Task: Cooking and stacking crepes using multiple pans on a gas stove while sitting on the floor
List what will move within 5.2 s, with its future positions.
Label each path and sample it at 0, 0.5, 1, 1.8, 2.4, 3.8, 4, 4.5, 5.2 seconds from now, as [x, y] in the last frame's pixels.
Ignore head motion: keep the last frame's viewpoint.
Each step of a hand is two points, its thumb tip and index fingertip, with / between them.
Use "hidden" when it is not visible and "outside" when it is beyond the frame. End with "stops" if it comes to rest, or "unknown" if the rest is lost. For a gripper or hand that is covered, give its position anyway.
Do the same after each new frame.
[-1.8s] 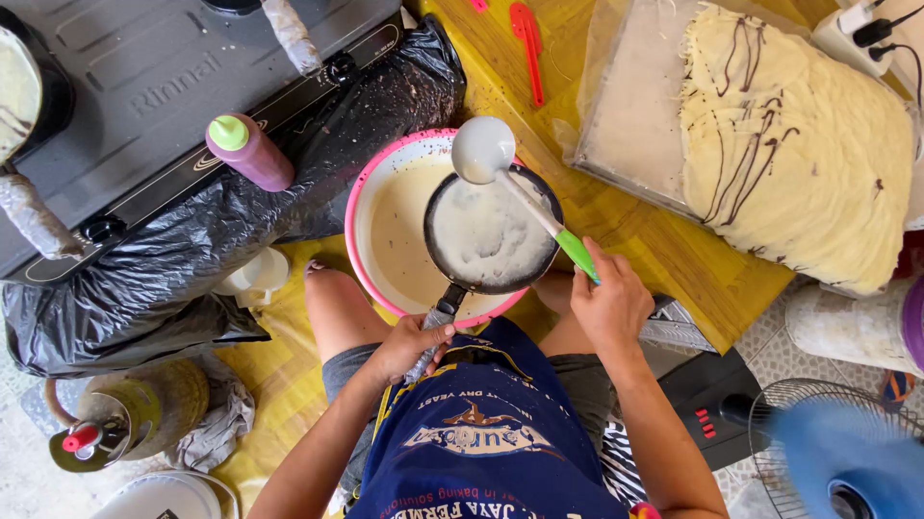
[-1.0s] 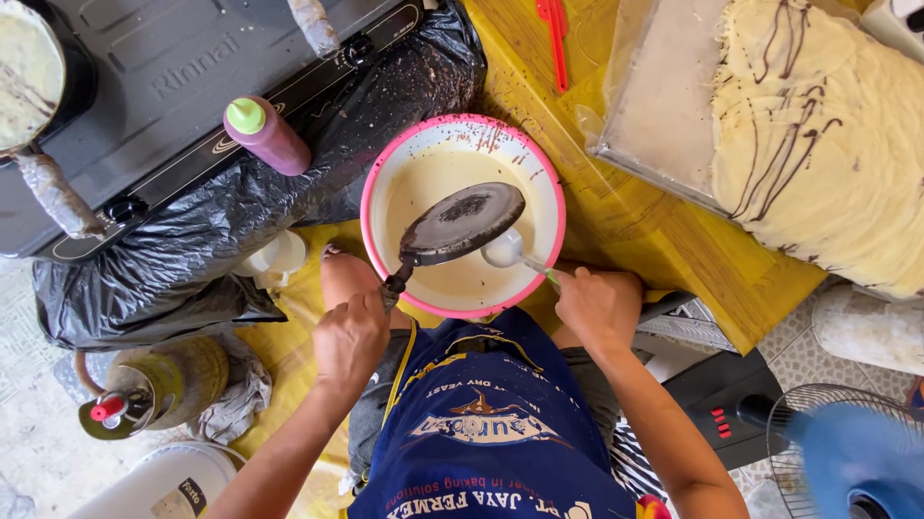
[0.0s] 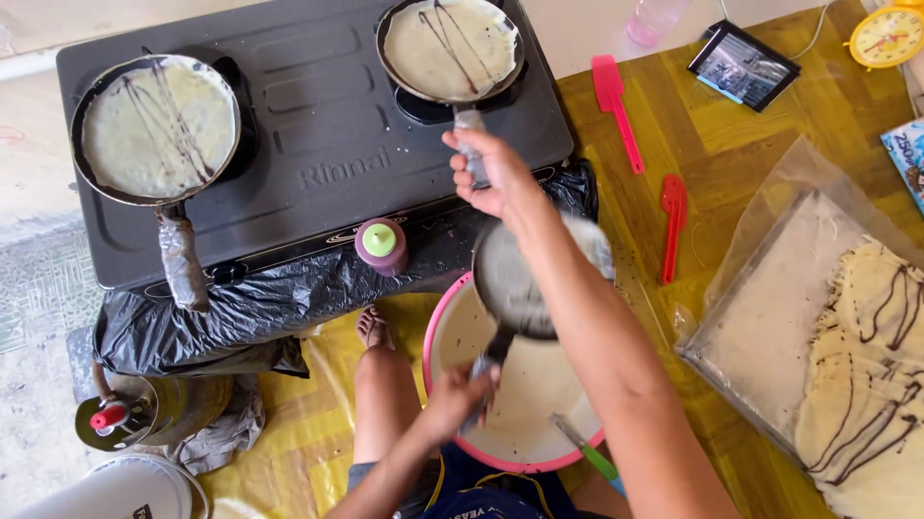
small black frying pan with wrapped handle: [531, 277] [443, 73] [465, 233] stops
small black frying pan with wrapped handle: [449, 48] [705, 202] outside [784, 222] [124, 371] [566, 367] [356, 300] [329, 338] [520, 368]
ladle with green handle: [585, 447] [585, 447] [585, 447] [585, 447] [585, 447] [585, 447] [585, 447] [607, 442] [642, 434]
squeeze bottle with green cap: [383, 247] [383, 247] [383, 247] [383, 247] [371, 271] [685, 443] [533, 310] [405, 246] [405, 246]
crepe with chocolate stripes: [449, 48] [705, 199] [900, 321] stops
left hand: [496, 374]/[494, 389] [439, 159]/[450, 179] [358, 252]/[420, 286] [584, 426]/[575, 381] [264, 511]/[250, 511] [504, 475]/[497, 480] [378, 457]/[377, 458] [367, 494]/[363, 491] [451, 420]/[418, 413]
right hand: [459, 132]/[447, 138] [728, 365]/[691, 329] [860, 429]/[899, 403] [727, 340]/[718, 358] [340, 300]/[401, 241] [649, 433]/[707, 389] [511, 327]/[533, 283] [487, 333]/[498, 302] [691, 445]/[693, 430]

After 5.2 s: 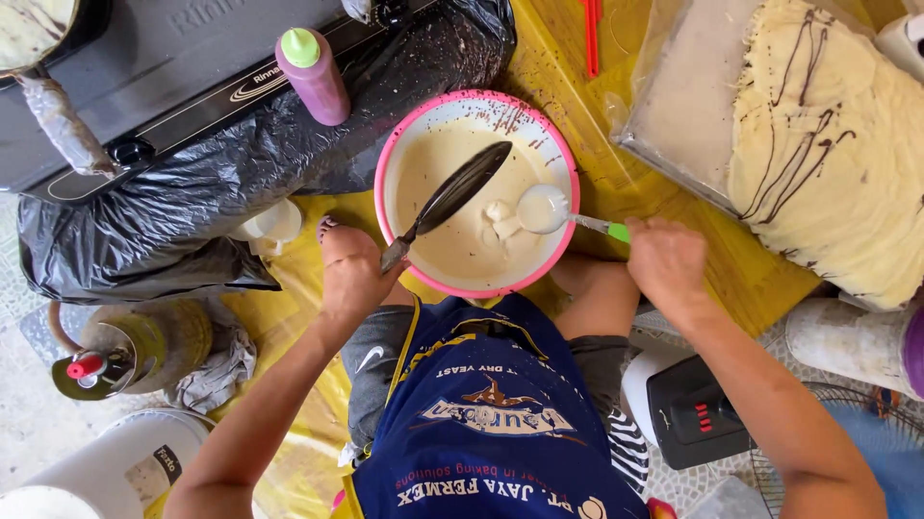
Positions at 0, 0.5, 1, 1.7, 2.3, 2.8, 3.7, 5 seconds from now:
small black frying pan with wrapped handle: [462, 187] [466, 171] [460, 159] [526, 201] [539, 198] [491, 179] [458, 183] outside
small black frying pan with wrapped handle: [32, 26] [32, 26] [32, 26] [32, 26] [32, 26] [32, 26] [32, 26] [575, 104]
ladle with green handle: [585, 222] [545, 206] [561, 175] [576, 205] [607, 195] [546, 258] hidden [557, 269]
crepe with chocolate stripes: [32, 26] [32, 26] [32, 26] [32, 26] [32, 26] [32, 26] [32, 26] [570, 92]
left hand: [408, 263]/[375, 265] [426, 238]/[414, 261] [437, 264]/[447, 281] [481, 263]/[462, 282] [476, 293]/[466, 302] [406, 257]/[371, 250] [445, 281]/[436, 299] [48, 104]/[79, 124]
right hand: [636, 243]/[637, 230] [604, 258]/[595, 224] [624, 235]/[614, 200] [616, 268]/[622, 233] [643, 270]/[653, 237] [578, 281]/[566, 265] [337, 210]/[323, 202] [627, 247]/[589, 226]

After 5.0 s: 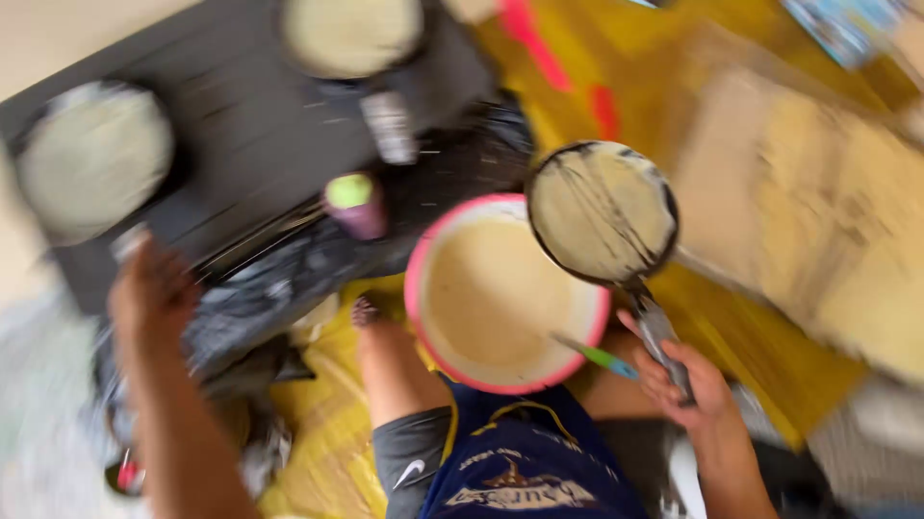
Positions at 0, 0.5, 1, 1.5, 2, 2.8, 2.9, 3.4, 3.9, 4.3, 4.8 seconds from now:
small black frying pan with wrapped handle: [92, 161] [102, 167] [111, 172] [120, 177] stops
small black frying pan with wrapped handle: [602, 212] [794, 194] [795, 158] [360, 180] [279, 316] [546, 306] [543, 303] [366, 275] [207, 317] [458, 274] [639, 448]
squeeze bottle with green cap: [357, 206] [357, 206] [357, 206] [371, 201] [385, 196] [616, 324] [619, 334] [516, 236] [381, 204] stops
small red spatula: [603, 112] [603, 112] [603, 112] [603, 112] [603, 112] [603, 112] [603, 112] [603, 112] [603, 112] [608, 166] outside
crepe with chocolate stripes: [602, 212] [701, 201] [797, 191] stops
right hand: [668, 347]/[626, 323] [801, 304]/[846, 269] [833, 251]/[863, 210] [507, 305]/[458, 318] [381, 201]/[413, 155] [612, 340]/[619, 287] [614, 360]/[619, 306] [495, 257]/[512, 208] [535, 183]/[542, 151] [601, 221]/[609, 192] outside

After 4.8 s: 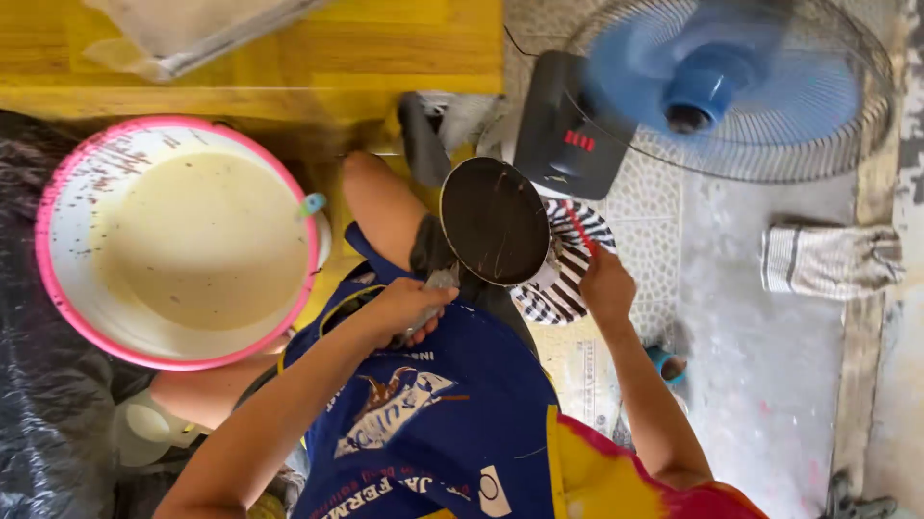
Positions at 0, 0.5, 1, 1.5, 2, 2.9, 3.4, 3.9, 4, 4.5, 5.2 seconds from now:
small black frying pan with wrapped handle: [495, 221] [508, 182] [396, 190] [552, 197] [506, 165] [104, 318] [210, 284] [204, 263] [189, 266] [168, 270] [252, 264]
ladle with green handle: [309, 206] [309, 206] [309, 206] [309, 206] [309, 206] [328, 236] [332, 205] [245, 320] [216, 336] [103, 355] [237, 299]
small red spatula: [580, 229] [620, 209] [553, 169] [600, 180] [631, 188] outside stops
left hand: [451, 299]/[436, 321] [432, 288]/[431, 317] [316, 358]/[327, 384] [424, 285]/[417, 327] [366, 294]/[377, 332] [227, 446]/[248, 415] [275, 386]/[276, 402] [259, 350]/[282, 362] [249, 351]/[275, 362] [273, 358]/[305, 351] [281, 342]/[304, 357]
right hand: [591, 265]/[590, 251] [610, 244]/[611, 237] [542, 203]/[540, 190] [589, 265]/[588, 252] [604, 237]/[607, 229] [317, 186]/[320, 147] [408, 159]/[398, 145] [396, 233]/[354, 214] [380, 237]/[332, 230] [324, 231]/[264, 234] [391, 243]/[345, 224]

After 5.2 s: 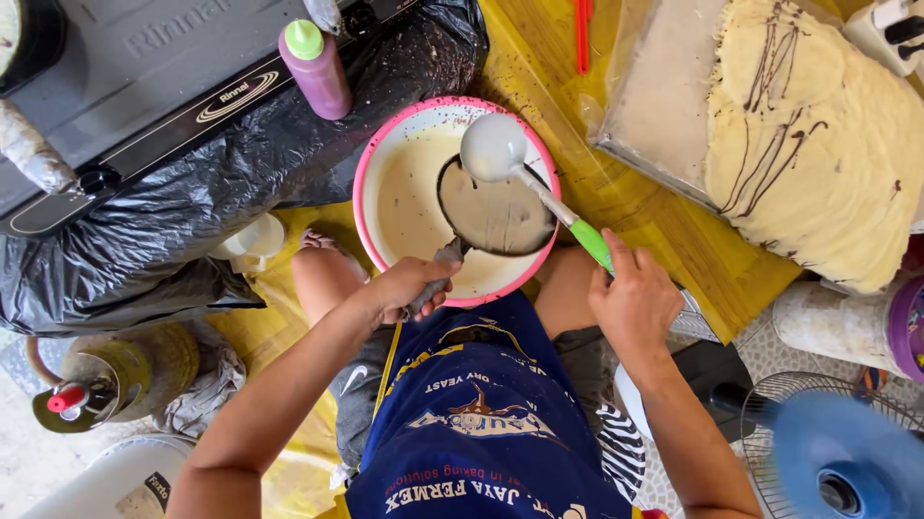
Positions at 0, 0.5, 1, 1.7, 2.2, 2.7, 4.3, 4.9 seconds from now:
small black frying pan with wrapped handle: [323, 13] [323, 13] [323, 13] [323, 13] [323, 13] outside [761, 65] outside
small black frying pan with wrapped handle: [498, 205] [521, 202] [507, 195] [457, 201] [455, 200] [482, 92] outside outside
ladle with green handle: [553, 205] [586, 208] [603, 202] [520, 259] [536, 244] stops
squeeze bottle with green cap: [316, 71] [316, 71] [316, 71] [316, 71] [316, 71] [316, 71] [316, 71] [378, 119]
crepe with chocolate stripes: hidden hidden hidden hidden outside outside hidden [763, 28]
left hand: [455, 262]/[446, 287] [464, 303]/[453, 314] [452, 299]/[441, 312] [374, 271]/[358, 268] [417, 283]/[410, 300] [426, 186]/[424, 204] unknown
right hand: [604, 268]/[605, 231] [631, 280]/[635, 246] [646, 283]/[655, 254] [550, 280]/[538, 268] [524, 185]/[531, 188] outside [763, 184]/[796, 147] [491, 137]/[455, 165]

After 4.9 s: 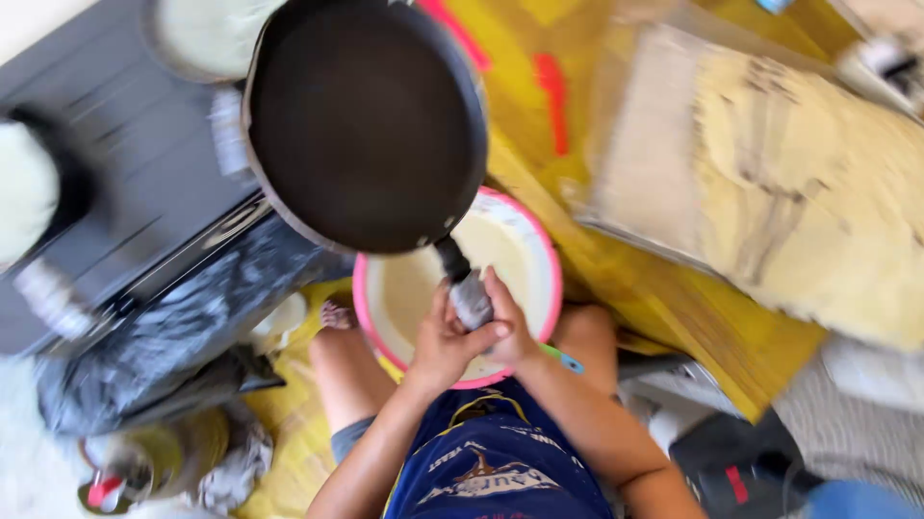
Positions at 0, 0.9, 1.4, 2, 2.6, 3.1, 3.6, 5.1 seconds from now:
small black frying pan with wrapped handle: [365, 123] [426, 287] [509, 305] [236, 303] [410, 297] [443, 269] [447, 259] [508, 279]
ladle with green handle: [560, 358] [560, 358] [560, 358] [560, 358] [545, 327] [581, 301] [533, 300] [583, 283]
squeeze bottle with green cap: [391, 245] [485, 318] [567, 313] [347, 194] [304, 199] stops
left hand: [503, 335]/[466, 275] [421, 394]/[413, 413] [482, 400]/[469, 410] [308, 437]/[309, 449] [409, 408]/[403, 428] [408, 341]/[378, 346] [413, 323]/[408, 348] [462, 366]/[451, 382]
right hand: [502, 261]/[467, 289] [492, 341]/[486, 276] [570, 344]/[585, 296] [352, 225]/[374, 166] [567, 328]/[571, 323] [634, 309]/[633, 299] [603, 323]/[586, 294] [622, 337]/[626, 305]

